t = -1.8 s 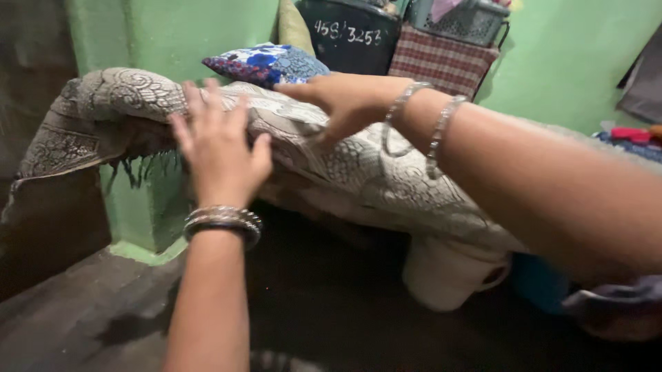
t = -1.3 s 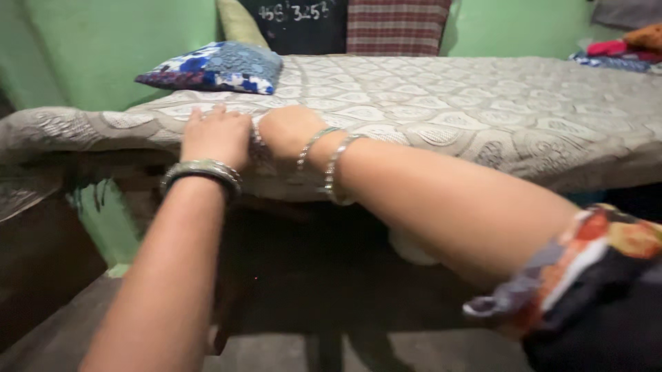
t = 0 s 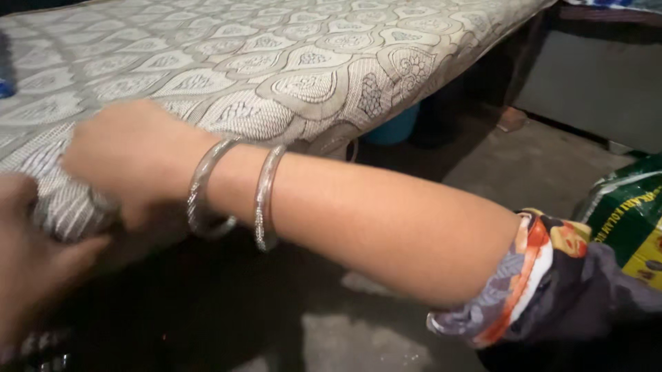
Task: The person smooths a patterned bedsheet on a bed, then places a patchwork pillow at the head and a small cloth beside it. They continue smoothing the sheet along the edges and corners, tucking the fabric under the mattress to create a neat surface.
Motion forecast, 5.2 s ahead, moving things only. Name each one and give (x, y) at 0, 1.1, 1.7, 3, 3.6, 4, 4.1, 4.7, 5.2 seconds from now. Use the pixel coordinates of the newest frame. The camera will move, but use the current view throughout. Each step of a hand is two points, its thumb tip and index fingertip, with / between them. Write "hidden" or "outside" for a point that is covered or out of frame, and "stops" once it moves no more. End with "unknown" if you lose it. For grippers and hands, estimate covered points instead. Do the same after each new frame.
beige patterned bedsheet: (269, 62) (296, 29) (217, 54) (122, 89) (34, 123) (194, 65) (213, 57) (203, 28) (165, 50)
left hand: (110, 243)/(57, 210) outside outside outside unknown
right hand: (139, 212)/(124, 184) (196, 100)/(185, 94) outside/(25, 251) outside unknown

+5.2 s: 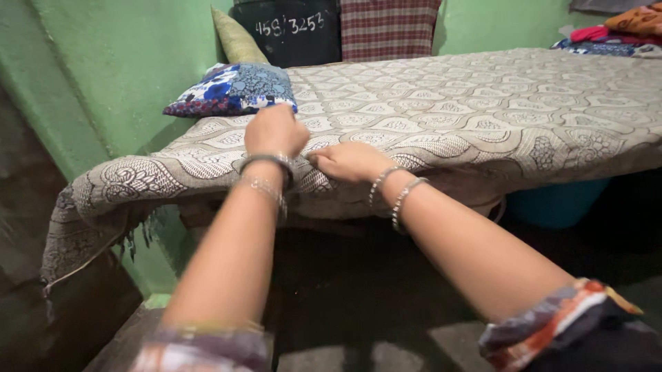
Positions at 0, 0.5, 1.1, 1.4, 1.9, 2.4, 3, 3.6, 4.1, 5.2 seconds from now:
beige patterned bedsheet: (429, 109) (404, 109) (362, 109) (410, 103) (541, 96) (615, 82) (619, 81) (602, 87) (610, 90) (617, 74)
left hand: (296, 125)/(292, 124) (210, 157)/(195, 151) (145, 166)/(137, 168) (144, 168)/(138, 164) (464, 139)/(445, 143) (574, 159)/(549, 133) (581, 165)/(566, 139) (579, 158)/(590, 143) (566, 176)/(572, 165) (574, 142)/(573, 135)
right hand: (314, 159)/(311, 157) (309, 158)/(313, 162) (176, 153)/(186, 149) (236, 155)/(253, 148) (478, 139)/(472, 137) (630, 165)/(607, 129) (613, 156)/(595, 121) (603, 181)/(603, 120) (604, 181)/(616, 158) (623, 131)/(603, 125)

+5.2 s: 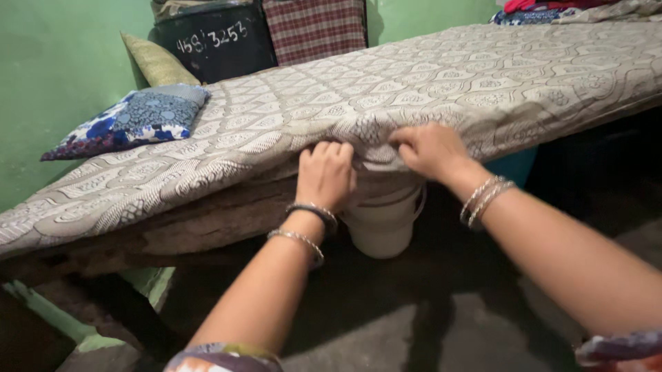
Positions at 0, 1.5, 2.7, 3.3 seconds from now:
beige patterned bedsheet: (378, 93) (366, 97) (310, 123) (278, 131)
left hand: (351, 167)/(347, 161) (326, 133)/(319, 130) (304, 159)/(300, 169) (300, 163)/(292, 170)
right hand: (404, 148)/(392, 142) (372, 152)/(398, 151) (320, 151)/(331, 157) (316, 154)/(325, 156)

